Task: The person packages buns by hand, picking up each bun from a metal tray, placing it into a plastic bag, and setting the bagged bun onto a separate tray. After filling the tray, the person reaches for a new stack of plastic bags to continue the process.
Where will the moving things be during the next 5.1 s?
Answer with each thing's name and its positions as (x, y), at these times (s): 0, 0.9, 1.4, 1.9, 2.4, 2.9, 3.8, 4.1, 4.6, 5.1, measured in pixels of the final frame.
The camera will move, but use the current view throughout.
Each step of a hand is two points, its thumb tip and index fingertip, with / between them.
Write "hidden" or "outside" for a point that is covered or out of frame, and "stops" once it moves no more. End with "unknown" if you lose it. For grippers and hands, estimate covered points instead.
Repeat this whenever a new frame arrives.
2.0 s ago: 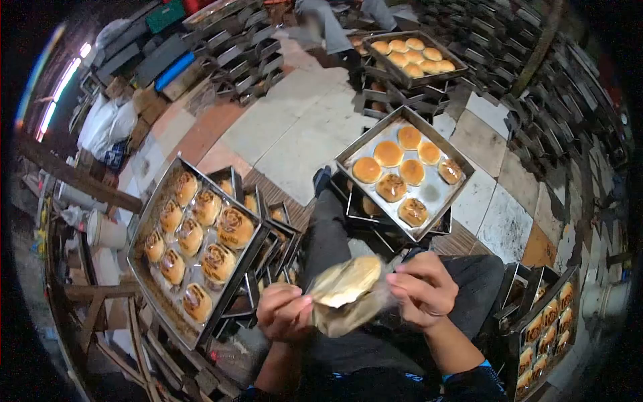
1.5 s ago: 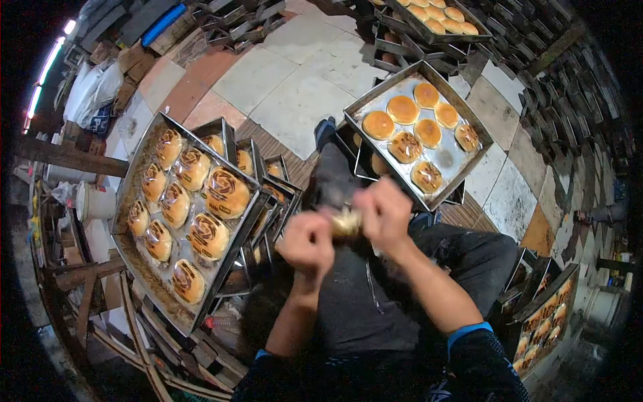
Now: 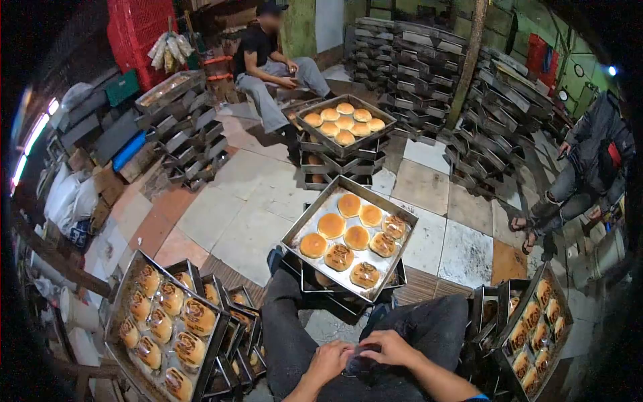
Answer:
round golden bun: (357, 237) (357, 237) (359, 243) (349, 295) (345, 338) (313, 349) (305, 372) (292, 312) (278, 315) (333, 354)
clear printed plastic bag: (358, 354) (306, 321) (320, 322) (310, 304) (313, 332) (273, 310) (270, 342) (290, 310) (276, 317) (332, 351)
left hand: (353, 352)/(350, 349) (268, 308)/(268, 308) (270, 305)/(270, 306) (277, 305)/(281, 305) (271, 327)/(272, 324) (275, 363)/(301, 326) outside/(237, 339) (268, 330)/(290, 302) (252, 322)/(283, 303) (305, 353)/(303, 345)
right hand: (363, 354)/(363, 345) (349, 243)/(354, 234) (349, 233)/(354, 234) (366, 292)/(355, 280) (368, 346)/(352, 330) (341, 373)/(322, 370) (340, 396)/(319, 397) (324, 378)/(315, 360) outside (351, 339)/(348, 336)

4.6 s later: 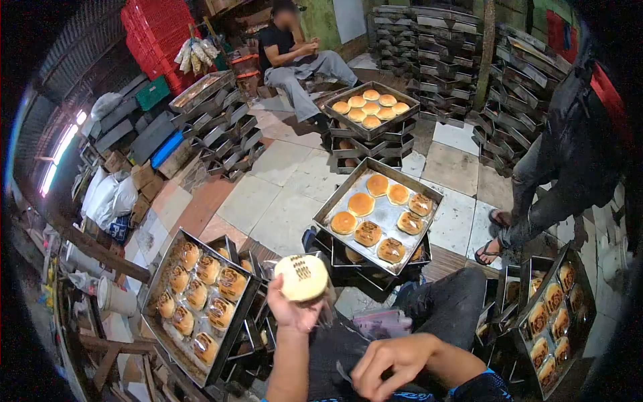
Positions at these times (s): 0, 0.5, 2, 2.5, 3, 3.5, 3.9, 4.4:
round golden bun: (301, 277) (348, 316) (338, 284) (384, 213) stops
round golden bun: (344, 223) (344, 223) (344, 223) (344, 223) (344, 223) (338, 223) (337, 225) (350, 273)
clear printed plastic bag: (301, 282) (349, 315) (339, 285) (384, 213) stops
clear printed plastic bag: hidden hidden hidden hidden (385, 290) (344, 289) (344, 285) (336, 283)
left hand: (275, 276)/(303, 261) (318, 307)/(318, 301) (273, 290)/(276, 292) (366, 314)/(368, 307) (347, 286)/(350, 284) (295, 274)/(293, 272) (291, 269)/(293, 269) (314, 270)/(316, 263)
right hand: (373, 394)/(374, 391) (358, 293)/(357, 290) (332, 272)/(338, 260) (377, 284)/(378, 284) (401, 261)/(399, 258) (333, 222)/(342, 212) (323, 223)/(335, 218) (358, 287)/(353, 271)

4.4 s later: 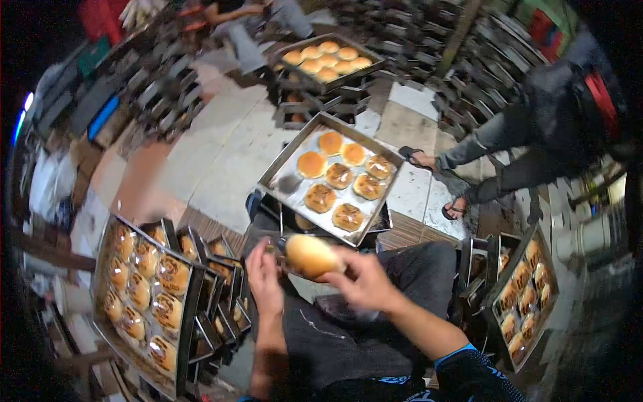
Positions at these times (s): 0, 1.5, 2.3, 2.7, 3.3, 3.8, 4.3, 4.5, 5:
round golden bun: (311, 256) (244, 270) (272, 288) (275, 261) (271, 295) (294, 183) stops
clear printed plastic bag: (291, 261) (245, 267) (279, 285) (276, 258) (269, 296) (294, 183) stops
clear printed plastic bag: hidden hidden hidden hidden hidden hidden (350, 297) (338, 271) (274, 257)
left hand: (268, 259)/(269, 247) (210, 286)/(240, 265) (241, 301)/(239, 299) (226, 268)/(230, 271) (231, 287)/(234, 291) (317, 281)/(313, 276) (341, 291)/(334, 287) (302, 270)/(306, 266) (238, 257)/(239, 250)
right hand: (328, 279)/(319, 259) (327, 352)/(320, 341) (296, 282)/(297, 278) (278, 227)/(281, 237) (270, 305)/(255, 274) (319, 201)/(324, 204) (369, 278)/(365, 275) (384, 251)/(382, 250) (304, 166)/(310, 156)

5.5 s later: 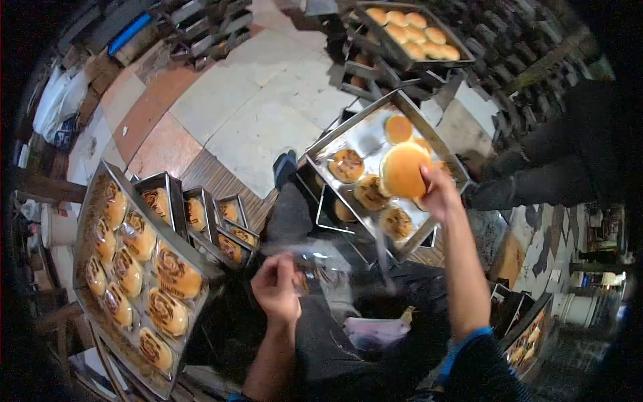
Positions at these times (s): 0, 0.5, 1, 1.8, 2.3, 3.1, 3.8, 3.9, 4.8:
round golden bun: (406, 171) (402, 327) (410, 341) (354, 391) (343, 359) (306, 291) (299, 303) (308, 312) (295, 318)
clear printed plastic bag: (327, 271) (321, 294) (327, 294) (258, 303) (331, 318) (296, 280) (302, 294) (307, 304) (290, 314)
left hand: (283, 259)/(288, 257) (318, 327)/(322, 326) (322, 364)/(316, 349) outside outside (300, 359)/(349, 326) (284, 356)/(282, 357) (277, 351)/(276, 352) (270, 347)/(273, 347)
right hand: (423, 167)/(416, 162) (439, 359)/(430, 329) (462, 384)/(444, 358) outside outside (399, 371)/(404, 357) (359, 336)/(363, 333) (354, 342)/(358, 335) (321, 360)/(315, 340)

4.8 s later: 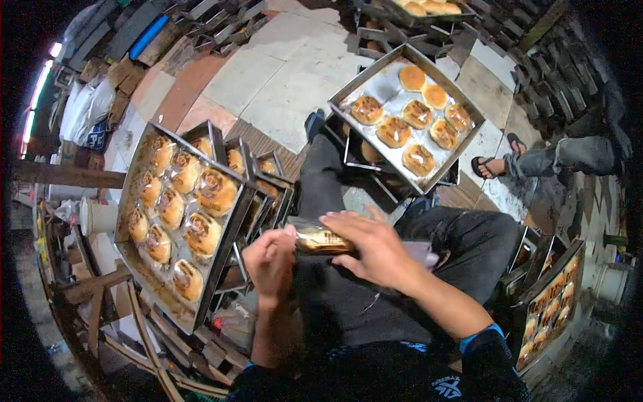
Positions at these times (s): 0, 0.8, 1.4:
round golden bun: (323, 239) (389, 89) (389, 89)
clear printed plastic bag: (318, 238) (389, 89) (389, 89)
clear printed plastic bag: hidden (402, 248) (407, 219)
left hand: (289, 231)/(293, 238) (390, 248)/(392, 241) (359, 198)/(360, 197)
right hand: (338, 253)/(330, 221) (405, 244)/(404, 237) (454, 209)/(452, 203)

